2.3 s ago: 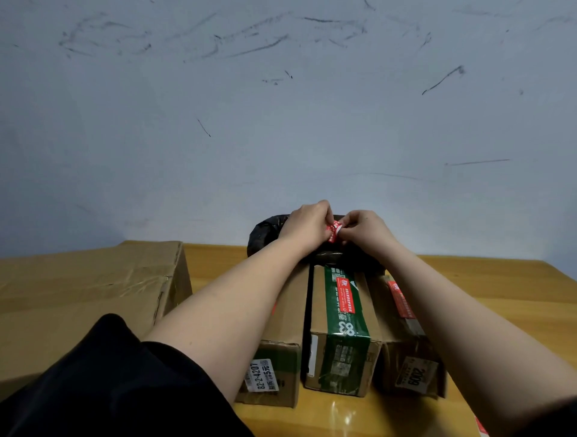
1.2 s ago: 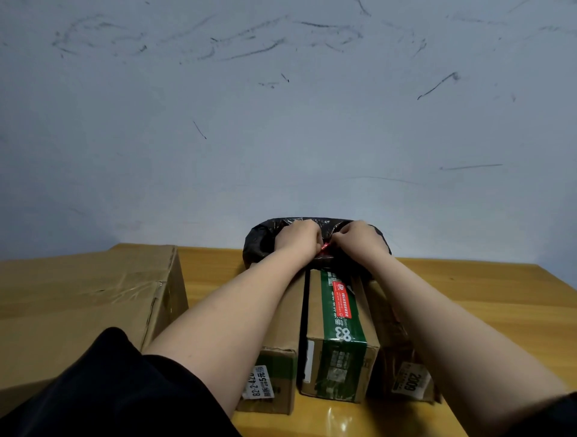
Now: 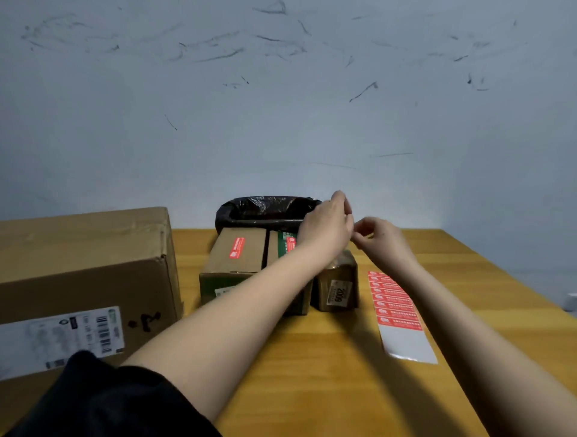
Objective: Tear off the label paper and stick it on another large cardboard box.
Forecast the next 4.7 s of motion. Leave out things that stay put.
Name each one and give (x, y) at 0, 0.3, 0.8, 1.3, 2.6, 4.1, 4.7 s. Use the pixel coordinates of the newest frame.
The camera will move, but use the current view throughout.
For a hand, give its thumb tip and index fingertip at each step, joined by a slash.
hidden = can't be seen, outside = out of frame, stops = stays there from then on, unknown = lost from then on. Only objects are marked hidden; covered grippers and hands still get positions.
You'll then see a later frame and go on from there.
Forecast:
sheet of red labels: (399, 317) (399, 317) (394, 309) (385, 302) (395, 327) (397, 329) (400, 329)
new red label sticker: (399, 323) (399, 323) (399, 323) hidden (396, 310) (395, 314) (404, 315)
left hand: (348, 211)/(346, 210) (378, 277)/(384, 278) (376, 315)/(383, 302) (389, 297)/(384, 310) (391, 320)/(396, 294) (399, 325)/(394, 297) (401, 330)/(400, 306)
right hand: (351, 233)/(349, 236) (383, 287)/(381, 285) (382, 331)/(390, 307) (392, 324)/(397, 315) (409, 316)/(413, 305) (414, 316)/(413, 312) (428, 313)/(423, 307)

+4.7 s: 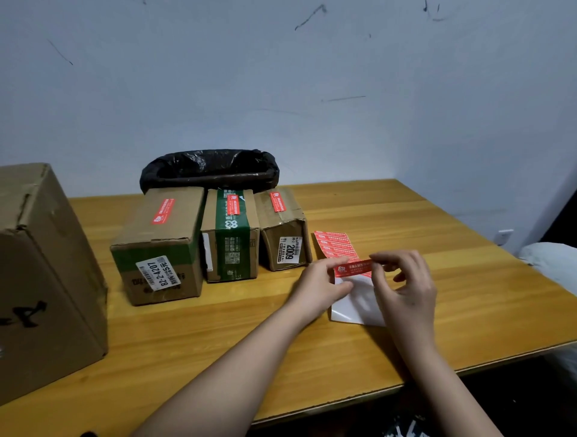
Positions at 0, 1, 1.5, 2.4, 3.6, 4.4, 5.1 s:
sheet of red labels: (352, 281) (293, 254) stops
new red label sticker: (353, 268) (347, 235) (161, 139) outside outside outside outside
left hand: (352, 282)/(352, 258) (322, 226)/(323, 226) (114, 118)/(111, 119) outside outside outside outside
right hand: (377, 263)/(372, 257) (372, 234)/(372, 230) (199, 131)/(194, 125) outside outside outside outside

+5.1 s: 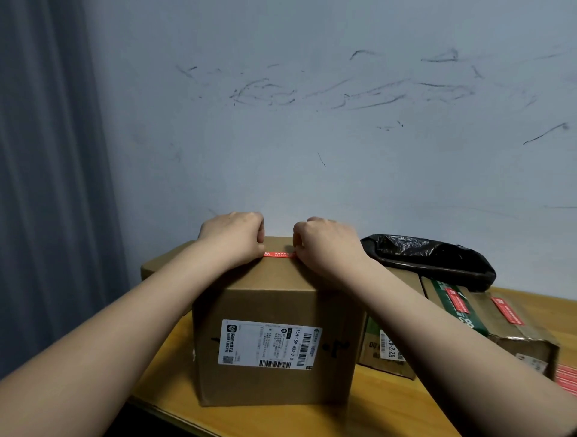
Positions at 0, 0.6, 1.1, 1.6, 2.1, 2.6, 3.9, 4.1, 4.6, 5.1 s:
new red label sticker: (279, 255) (282, 255) (282, 255) (281, 254) (312, 226) stops
large cardboard box: (278, 322) (278, 322) (278, 322) (278, 322) (278, 322) (279, 326) (288, 289) (294, 285) (308, 279) (310, 280)
left hand: (262, 240)/(261, 235) (269, 246)/(269, 227) (286, 264)/(288, 240) (286, 269)/(272, 238) (230, 241)/(215, 216) (218, 269)/(236, 276) (306, 313)/(268, 250) (313, 307)/(280, 247) (325, 306)/(297, 252) (324, 308)/(298, 256)
right hand: (302, 234)/(298, 235) (303, 240)/(298, 231) (281, 268)/(278, 243) (294, 266)/(296, 239) (338, 251)/(343, 229) (339, 277)/(352, 261) (334, 221)/(335, 225) (336, 219)/(335, 222) (344, 221)/(341, 223) (344, 221)/(349, 223)

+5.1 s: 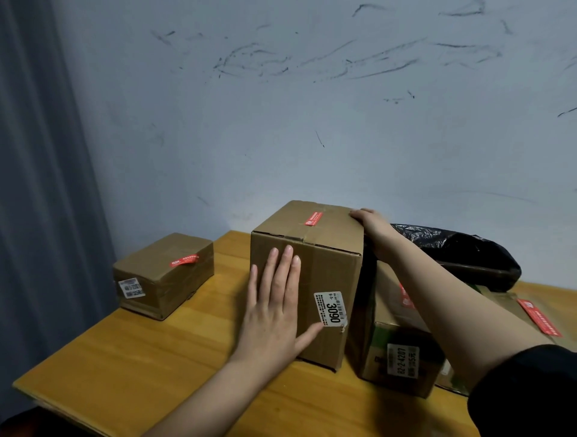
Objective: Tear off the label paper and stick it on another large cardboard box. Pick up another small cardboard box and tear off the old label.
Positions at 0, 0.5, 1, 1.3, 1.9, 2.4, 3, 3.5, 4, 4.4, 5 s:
small brown cardboard box with crooked red label: (164, 275) (164, 275) (164, 275) (164, 275) (161, 272) (162, 278) (138, 327) (177, 420) outside outside outside
left hand: (322, 319)/(291, 256) (321, 328)/(296, 259) (211, 282)/(169, 235) (167, 288)/(109, 248) (179, 285)/(123, 256) (162, 286)/(115, 259) (104, 348)/(71, 280) outside/(105, 337) outside/(306, 371) outside/(364, 348) outside/(368, 337)
right hand: (346, 212)/(352, 213) (349, 204)/(365, 194) (233, 203)/(228, 191) (157, 262)/(160, 232) (181, 291)/(190, 267) (190, 283)/(212, 254) (172, 304)/(202, 265) (228, 399)/(251, 339) outside/(482, 434) outside/(531, 416) outside/(521, 410)

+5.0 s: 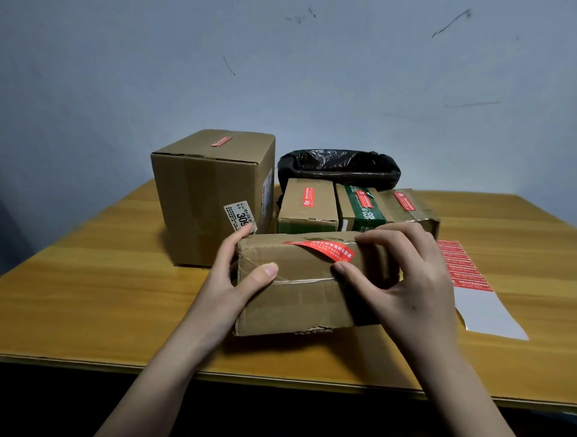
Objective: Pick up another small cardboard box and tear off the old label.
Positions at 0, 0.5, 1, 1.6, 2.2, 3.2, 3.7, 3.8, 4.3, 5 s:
small brown cardboard box with crooked red label: (311, 283) (311, 286) (309, 286) (309, 290) (309, 289) (308, 289) (303, 289) (305, 292) (303, 289) (301, 290)
left hand: (270, 270)/(258, 217) (271, 271)/(257, 220) (270, 267)/(261, 223) (270, 271)/(260, 226) (269, 272)/(260, 228) (266, 270)/(258, 228) (260, 270)/(255, 228) stops
right hand: (340, 261)/(358, 238) (340, 259)/(360, 241) (346, 251)/(360, 247) (341, 261)/(357, 259) (345, 263)/(356, 252) (343, 266)/(356, 260) (342, 264)/(361, 267) (345, 263)/(364, 266) (338, 268)/(358, 265) (339, 264)/(361, 273)

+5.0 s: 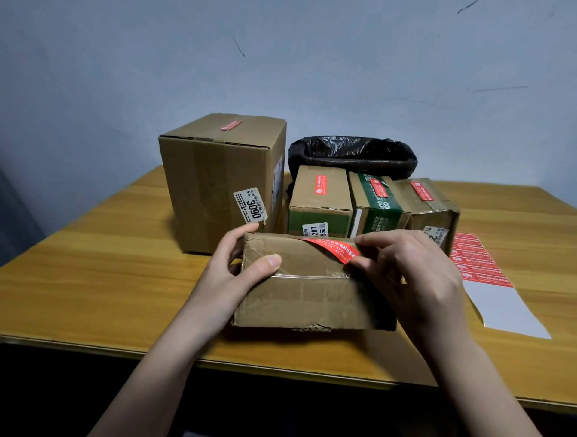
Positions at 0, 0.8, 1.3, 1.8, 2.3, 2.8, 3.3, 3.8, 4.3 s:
left hand: (273, 261)/(265, 219) (281, 261)/(271, 216) (275, 262)/(267, 218) (278, 271)/(265, 225) stops
right hand: (355, 255)/(380, 265) (363, 247)/(386, 257) (361, 272)/(369, 247) (371, 282)/(368, 249) (375, 279)/(365, 251) (382, 280)/(370, 250) (377, 282)/(365, 252) (386, 276)/(368, 253) (381, 279)/(366, 253)

